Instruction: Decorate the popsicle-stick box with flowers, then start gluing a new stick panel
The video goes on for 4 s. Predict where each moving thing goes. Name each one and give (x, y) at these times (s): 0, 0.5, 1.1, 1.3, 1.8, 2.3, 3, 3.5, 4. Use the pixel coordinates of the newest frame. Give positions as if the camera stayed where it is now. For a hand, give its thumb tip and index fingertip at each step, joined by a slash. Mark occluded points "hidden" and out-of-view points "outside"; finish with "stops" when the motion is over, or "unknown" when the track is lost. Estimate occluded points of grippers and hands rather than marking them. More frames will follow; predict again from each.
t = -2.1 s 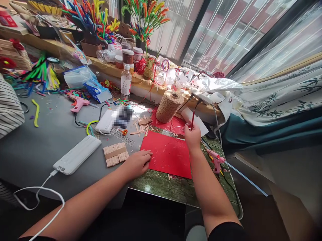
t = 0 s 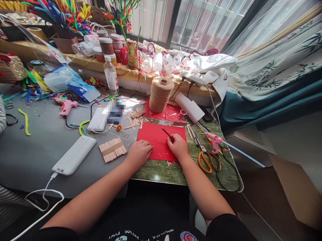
red pencil: (168, 134) (168, 134) (170, 132) (168, 133) (169, 133) (173, 132) (160, 147) (158, 148) (157, 149)
left hand: (152, 150)/(151, 152) (146, 137)/(146, 138) (152, 143)/(155, 142) (154, 148)/(154, 148) (128, 127)/(126, 125) (146, 133)/(147, 133) (151, 150)/(151, 149) stops
right hand: (170, 139)/(170, 141) (170, 140)/(170, 140) (171, 139)/(171, 139) (171, 139)/(171, 140) (171, 139)/(171, 140) (173, 137)/(172, 139) (161, 156)/(163, 157) (162, 155)/(163, 156) (160, 157)/(160, 158)

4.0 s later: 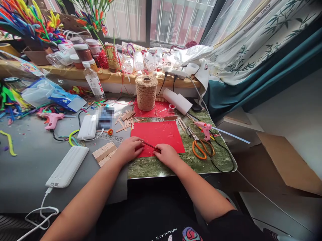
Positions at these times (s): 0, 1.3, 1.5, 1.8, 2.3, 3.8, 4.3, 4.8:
red pencil: (151, 146) (150, 145) (150, 145) (163, 138) (174, 133) stops
left hand: (143, 148)/(145, 147) (143, 148)/(143, 148) (143, 148)/(143, 148) (144, 147)/(145, 147) (151, 153)/(153, 152) (155, 155)/(155, 156) (155, 157)/(156, 158) (156, 145)/(154, 146)
right hand: (155, 153)/(155, 154) (155, 150)/(155, 151) (156, 150)/(156, 151) (163, 146)/(162, 148) (169, 142)/(170, 140) stops

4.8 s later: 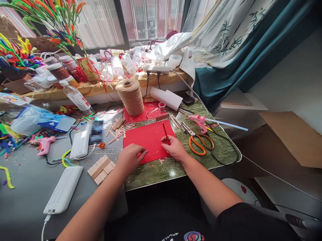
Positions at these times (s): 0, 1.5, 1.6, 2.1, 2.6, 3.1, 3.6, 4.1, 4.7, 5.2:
red pencil: (166, 133) (166, 135) (165, 135) (166, 134) (167, 133) (166, 123) (151, 135) (152, 153) (153, 148) (150, 150)
left hand: (146, 152)/(145, 153) (138, 147)/(137, 144) (112, 155)/(109, 152) (137, 136)/(136, 137) (138, 138)/(139, 140) (141, 164)/(143, 156) (140, 166)/(142, 156) (139, 166)/(141, 157) (140, 165)/(142, 155) (142, 161)/(143, 156)
right hand: (162, 145)/(162, 141) (160, 146)/(163, 143) (160, 146)/(162, 143) (161, 145)/(163, 142) (163, 143)/(162, 138) (163, 133)/(161, 128) (152, 143)/(150, 141) (153, 162)/(153, 157) (157, 156)/(157, 156) (156, 154)/(157, 155)

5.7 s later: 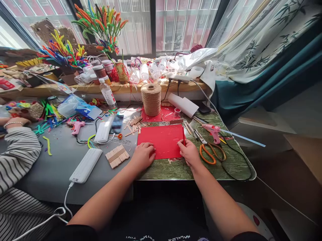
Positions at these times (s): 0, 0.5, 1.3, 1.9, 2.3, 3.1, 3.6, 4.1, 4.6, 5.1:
bundle of popsicle sticks: (117, 156) (117, 156) (117, 156) (119, 153) (121, 154) (151, 130) (155, 131) stops
brown paper band: (117, 155) (117, 155) (117, 155) (118, 154) (121, 154) (151, 129) (155, 132) stops
left hand: (155, 153)/(156, 151) (163, 153)/(162, 155) (156, 167)/(160, 168) (123, 159)/(119, 143) (124, 161)/(121, 143) (153, 130)/(145, 121) (156, 128)/(153, 127) (154, 129)/(152, 129) (154, 128)/(153, 129) (155, 129)/(155, 130)

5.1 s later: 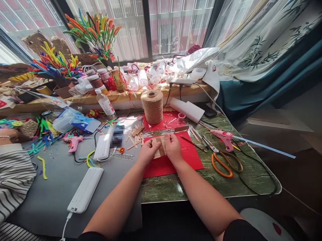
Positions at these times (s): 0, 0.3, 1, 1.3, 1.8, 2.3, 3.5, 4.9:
bundle of popsicle sticks: (160, 146) (163, 141) (158, 145) (152, 152) (147, 151) (147, 155) (151, 153) (144, 178)
brown paper band: (160, 147) (163, 141) (161, 143) (156, 151) (153, 154) (154, 155) (154, 154) hidden
left hand: (162, 143)/(160, 142) (166, 150)/(165, 147) (164, 152)/(162, 152) (158, 147)/(157, 145) (152, 144)/(150, 144) (154, 144)/(153, 147) (155, 142)/(153, 144) (163, 168)/(160, 165)
right hand: (168, 134)/(166, 140) (172, 132)/(170, 137) (168, 133)/(168, 139) (162, 139)/(163, 143) (157, 143)/(159, 140) (157, 143)/(159, 144) (158, 141)/(160, 146) (133, 129)/(140, 132)

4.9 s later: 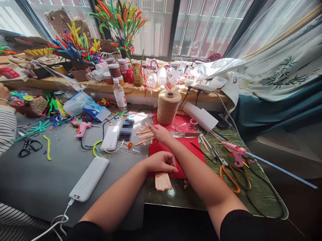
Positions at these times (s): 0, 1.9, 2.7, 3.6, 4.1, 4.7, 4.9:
bundle of popsicle sticks: (163, 179) (185, 146) (176, 153) (171, 161) (174, 164) (163, 148) (148, 135)
right hand: (150, 125)/(155, 130) (193, 138)/(189, 145) (182, 141)/(180, 149) (173, 148)/(174, 153) (177, 156)/(175, 157) (178, 156)/(176, 152) (179, 154)/(177, 151)

